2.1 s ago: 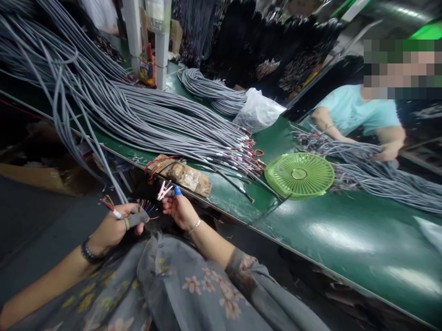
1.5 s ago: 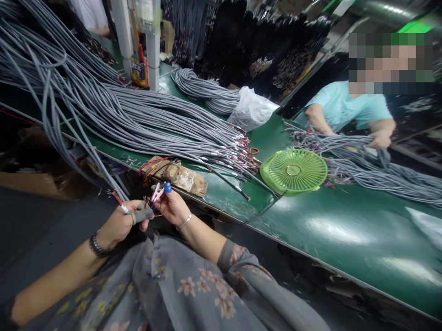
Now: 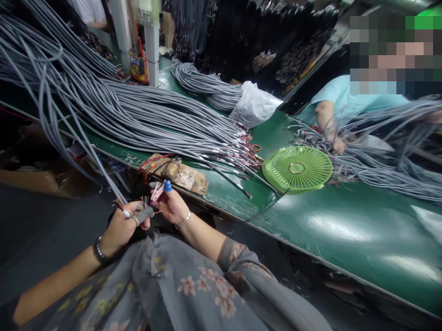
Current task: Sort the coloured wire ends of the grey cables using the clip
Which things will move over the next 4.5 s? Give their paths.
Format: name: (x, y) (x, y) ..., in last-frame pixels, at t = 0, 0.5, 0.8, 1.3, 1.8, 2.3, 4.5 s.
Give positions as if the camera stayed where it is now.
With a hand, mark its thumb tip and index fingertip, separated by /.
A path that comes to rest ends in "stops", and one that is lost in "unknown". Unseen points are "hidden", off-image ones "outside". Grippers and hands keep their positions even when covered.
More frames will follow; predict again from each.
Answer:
left hand: (153, 211)/(147, 222) (148, 211)/(144, 220) (148, 207)/(145, 218) (149, 208)/(146, 218) (149, 210)/(146, 218) (146, 209)/(144, 216) (144, 216)/(146, 213)

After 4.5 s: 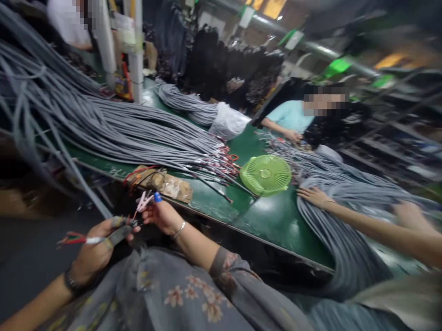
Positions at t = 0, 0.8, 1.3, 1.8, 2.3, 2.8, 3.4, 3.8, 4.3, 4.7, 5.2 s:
grey cable with coloured wire ends: (84, 184) (85, 184) (88, 184) (84, 190) (80, 192) (85, 197) (80, 196) (83, 195) (82, 194) (82, 193) (81, 190)
left hand: (129, 230)/(131, 227) (130, 222)/(131, 221) (129, 224)/(131, 223) (127, 230)/(125, 230) (135, 227)/(133, 225) (141, 236)/(142, 238) (132, 243)/(138, 240) (140, 239)/(140, 241) (142, 237)/(137, 240) (142, 236)/(137, 239) (135, 226)/(128, 229)
right hand: (148, 188)/(140, 205) (151, 187)/(135, 200) (150, 185)/(138, 198) (151, 192)/(144, 205) (146, 205)/(146, 211) (142, 235)/(140, 227) (129, 238)/(132, 234) (138, 224)/(140, 223) (137, 225)/(140, 222) (131, 228)/(138, 225) (132, 228)/(139, 226)

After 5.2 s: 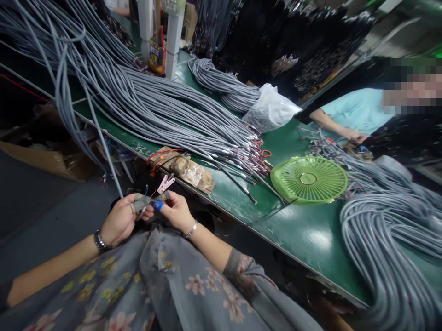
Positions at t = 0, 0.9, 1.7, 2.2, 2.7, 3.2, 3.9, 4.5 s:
left hand: (154, 203)/(147, 204) (159, 220)/(155, 219) (157, 214)/(152, 218) (156, 211)/(151, 216) (155, 208)/(149, 212) stops
right hand: (151, 205)/(157, 204) (148, 208)/(155, 205) (149, 204)/(157, 203) (164, 188)/(168, 195) (153, 205)/(159, 205) (151, 206)/(156, 201) (152, 205)/(159, 207) (151, 204)/(158, 204)

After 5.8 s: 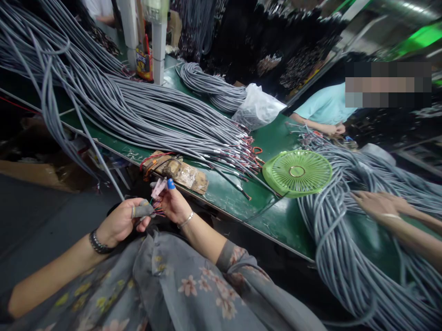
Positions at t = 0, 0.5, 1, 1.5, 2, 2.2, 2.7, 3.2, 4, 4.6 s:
right hand: (166, 174)/(155, 187) (160, 180)/(154, 192) (160, 177)/(156, 186) (162, 177)/(157, 185) (164, 173)/(153, 185) (165, 172)/(154, 184) (161, 178)/(154, 186) (165, 178)/(155, 190) (150, 207)/(153, 207) (163, 185)/(157, 198)

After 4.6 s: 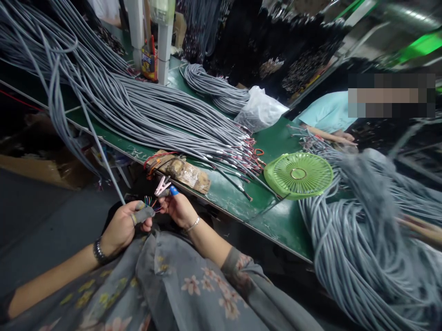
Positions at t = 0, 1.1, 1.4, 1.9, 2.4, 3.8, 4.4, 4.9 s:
left hand: (156, 212)/(150, 217) (161, 207)/(154, 211) (157, 211)/(150, 216) (155, 208)/(148, 211) (154, 209)/(146, 212) (154, 211)/(147, 212) (157, 204)/(150, 208) (157, 204)/(148, 207)
right hand: (166, 183)/(160, 196) (166, 172)/(158, 186) (168, 171)/(157, 188) (164, 180)/(156, 191) (148, 205)/(153, 204) (169, 173)/(161, 190) (165, 174)/(158, 183) (165, 174)/(158, 182)

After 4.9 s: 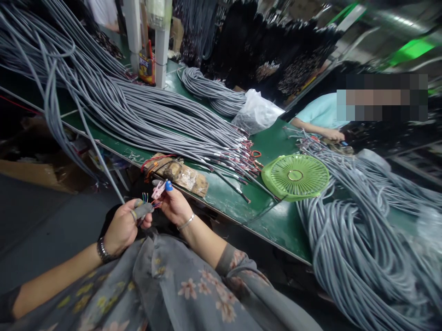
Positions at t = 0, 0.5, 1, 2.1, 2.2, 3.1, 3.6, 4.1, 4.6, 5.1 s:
left hand: (154, 207)/(145, 210) (155, 208)/(147, 212) (149, 215)/(142, 215) (150, 211)/(142, 214) (149, 213)/(141, 216) (154, 217)/(150, 221) (151, 215)/(147, 220) (150, 214)/(146, 219) (152, 217)/(148, 223) (152, 218)/(147, 223)
right hand: (162, 177)/(156, 185) (162, 177)/(156, 186) (161, 179)/(155, 189) (165, 178)/(154, 192) (159, 184)/(151, 199) (151, 210)/(156, 210) (148, 208)/(155, 209) (149, 209)/(153, 210) (148, 209)/(154, 211) (145, 210)/(154, 211)

